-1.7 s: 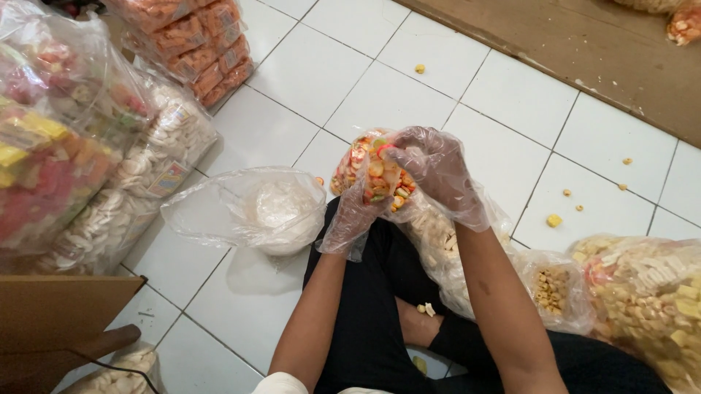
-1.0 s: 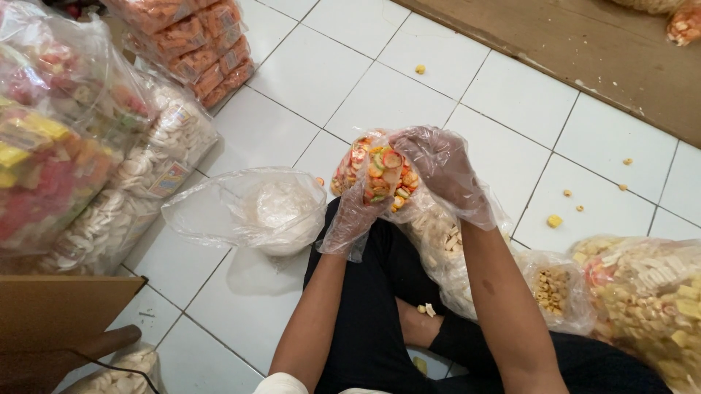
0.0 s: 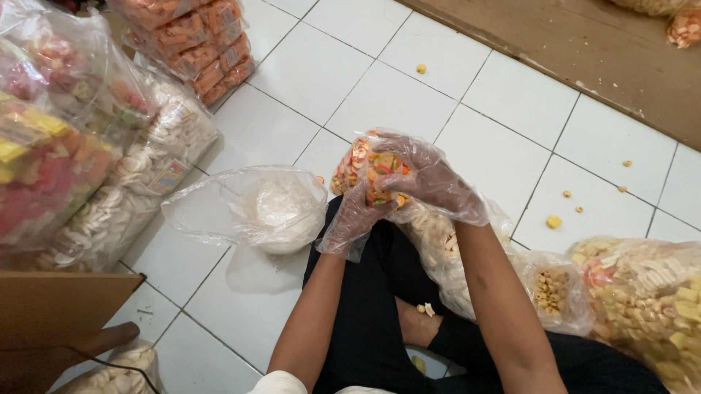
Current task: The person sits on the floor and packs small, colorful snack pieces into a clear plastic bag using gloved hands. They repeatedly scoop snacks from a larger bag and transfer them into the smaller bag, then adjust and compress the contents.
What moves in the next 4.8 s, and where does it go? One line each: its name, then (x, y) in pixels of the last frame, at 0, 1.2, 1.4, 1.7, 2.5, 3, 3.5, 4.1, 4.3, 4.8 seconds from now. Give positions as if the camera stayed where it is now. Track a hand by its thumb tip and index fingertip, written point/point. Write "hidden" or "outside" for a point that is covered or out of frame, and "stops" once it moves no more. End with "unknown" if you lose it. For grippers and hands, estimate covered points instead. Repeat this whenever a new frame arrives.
handful of red snack pieces: hidden hidden hidden hidden hidden hidden hidden (416, 161) (416, 147) (378, 170)
left hand: (405, 206)/(391, 180) (395, 190)/(388, 170) (398, 186)/(381, 160) (403, 198)/(385, 164) (404, 203)/(386, 167) (396, 209)/(378, 175) (397, 210)/(381, 179) stops
right hand: (368, 189)/(369, 146) (375, 181)/(376, 164) (377, 181)/(378, 165) (379, 180)/(387, 145) (390, 149)/(380, 141) (396, 162)/(397, 165) (380, 183)/(380, 178) (403, 168)/(409, 153) (398, 156)/(406, 139) (379, 157)/(380, 141)

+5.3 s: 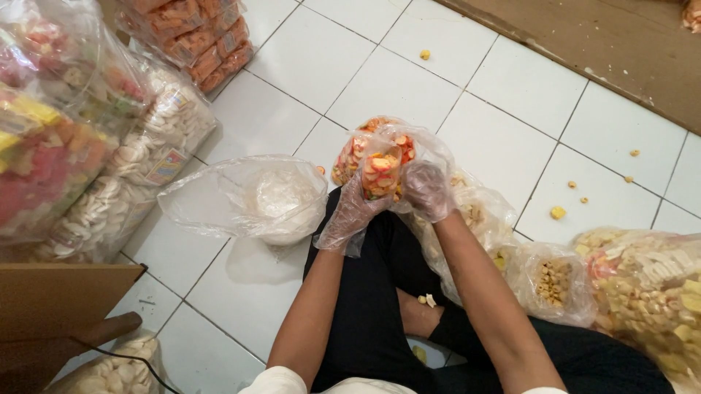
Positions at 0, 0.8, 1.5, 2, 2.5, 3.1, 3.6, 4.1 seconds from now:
yellow-rimmed snack pieces: hidden hidden (410, 165) (408, 140) (385, 161) (382, 159) (378, 158) (390, 160)
white and red snack pieces: hidden hidden hidden hidden hidden hidden (402, 165) (425, 130)
right hand: (400, 170)/(395, 168) (395, 178)/(396, 172) (399, 170)/(400, 161) (403, 146)/(412, 128) (409, 129)/(413, 122) (384, 176)/(381, 165) (398, 170)/(399, 159) (416, 138)/(432, 130)

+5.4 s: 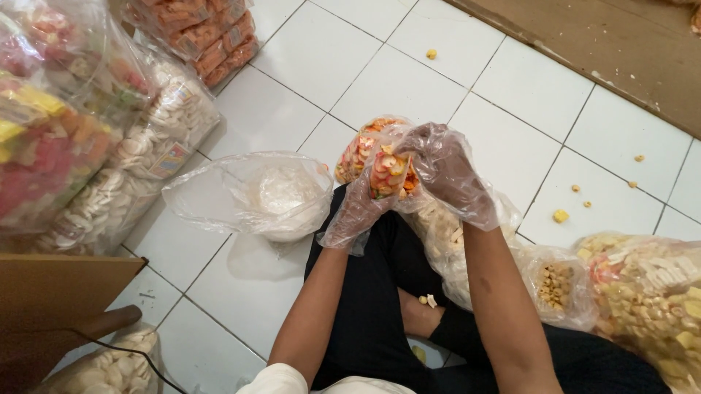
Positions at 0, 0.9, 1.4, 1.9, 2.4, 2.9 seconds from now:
small clear bag of colorful snacks: (388, 171) (388, 167) (395, 167) (435, 177) (539, 221) (667, 332)
left hand: (409, 194)/(394, 162) (407, 195)/(392, 157) (407, 205)/(394, 165) (437, 211)/(436, 169) (525, 253)/(538, 219) (649, 365)/(667, 328)
right hand: (404, 145)/(402, 134) (402, 168)/(414, 125) (368, 199)/(383, 153) (404, 201)/(431, 165) (498, 235)/(535, 207) (610, 319)/(668, 311)

